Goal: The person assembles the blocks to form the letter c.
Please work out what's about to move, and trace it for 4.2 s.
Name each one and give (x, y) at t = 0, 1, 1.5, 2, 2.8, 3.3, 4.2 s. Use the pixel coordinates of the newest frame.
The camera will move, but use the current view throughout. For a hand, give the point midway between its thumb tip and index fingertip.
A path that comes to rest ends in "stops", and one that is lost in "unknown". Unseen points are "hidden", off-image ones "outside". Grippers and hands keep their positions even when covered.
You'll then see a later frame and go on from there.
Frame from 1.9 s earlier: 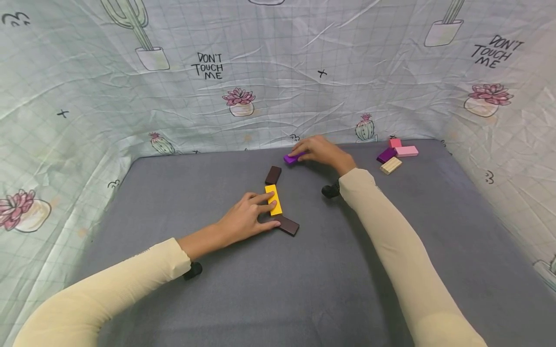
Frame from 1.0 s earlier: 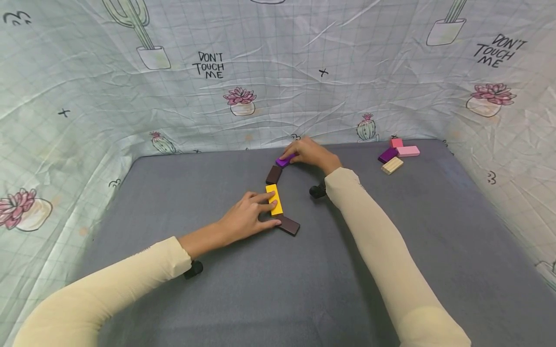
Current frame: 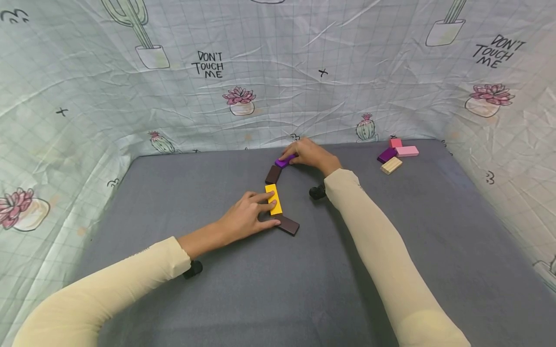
dark magenta block: (387, 154) (387, 154) (387, 154) (387, 154) (385, 156) (377, 154) (351, 147)
right hand: (283, 161) (345, 152) (385, 161) (394, 165) (385, 159) (376, 156) (351, 147)

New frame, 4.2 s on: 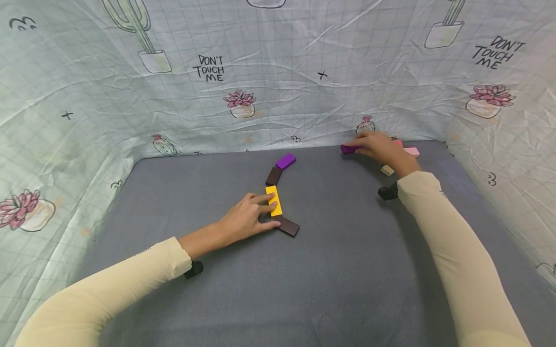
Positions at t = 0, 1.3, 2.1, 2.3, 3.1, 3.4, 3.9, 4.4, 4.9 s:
dark magenta block: (351, 148) (328, 147) (309, 150) (307, 151) (302, 153) stops
right hand: (351, 149) (329, 150) (308, 152) (306, 152) (300, 155) (300, 156) (310, 151) (366, 155) (390, 168)

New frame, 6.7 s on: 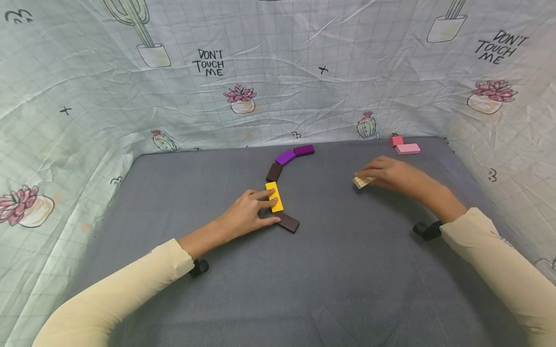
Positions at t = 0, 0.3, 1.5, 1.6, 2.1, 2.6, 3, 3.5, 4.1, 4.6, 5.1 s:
natural wood block: (363, 181) (353, 189) (320, 225) (318, 227) stops
right hand: (364, 182) (355, 190) (321, 224) (318, 227) (310, 233) (309, 234) (309, 233) (309, 232) (323, 209) (389, 160) (413, 149)

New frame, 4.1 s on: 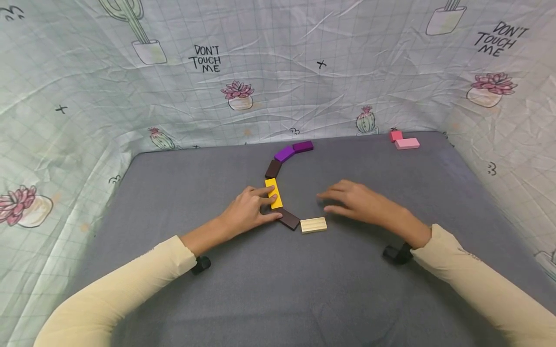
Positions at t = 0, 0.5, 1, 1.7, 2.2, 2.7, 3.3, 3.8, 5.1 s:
left hand: (277, 207) (277, 207) (277, 207) (286, 217) (300, 228) (295, 229) (292, 218) (293, 224) (300, 230)
right hand: (322, 205) (389, 155) (412, 144) (408, 145) stops

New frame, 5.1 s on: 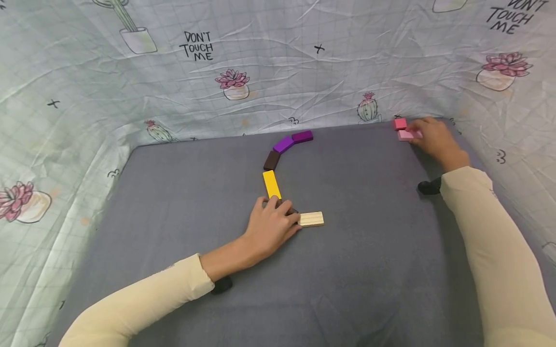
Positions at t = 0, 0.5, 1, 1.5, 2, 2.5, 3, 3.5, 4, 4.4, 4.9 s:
light pink block: (409, 135) (410, 140) (407, 148) (404, 152) (399, 152) (394, 159) (380, 171) (358, 192) (342, 207) (335, 211) (334, 213)
right hand: (411, 134) (411, 140) (409, 148) (407, 152) (401, 153) (395, 161) (382, 174) (359, 193) (341, 209) (334, 215) (332, 217)

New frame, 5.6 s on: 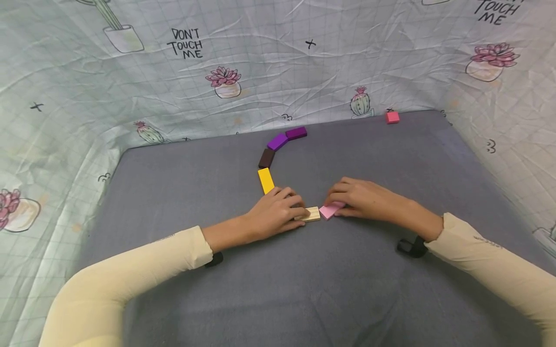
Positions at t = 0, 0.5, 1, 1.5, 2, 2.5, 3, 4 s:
left hand: (305, 220) (301, 221) (293, 221) stops
right hand: (329, 212) (330, 212) (329, 212) (330, 213) (330, 213) (330, 212) (361, 154) (412, 119)

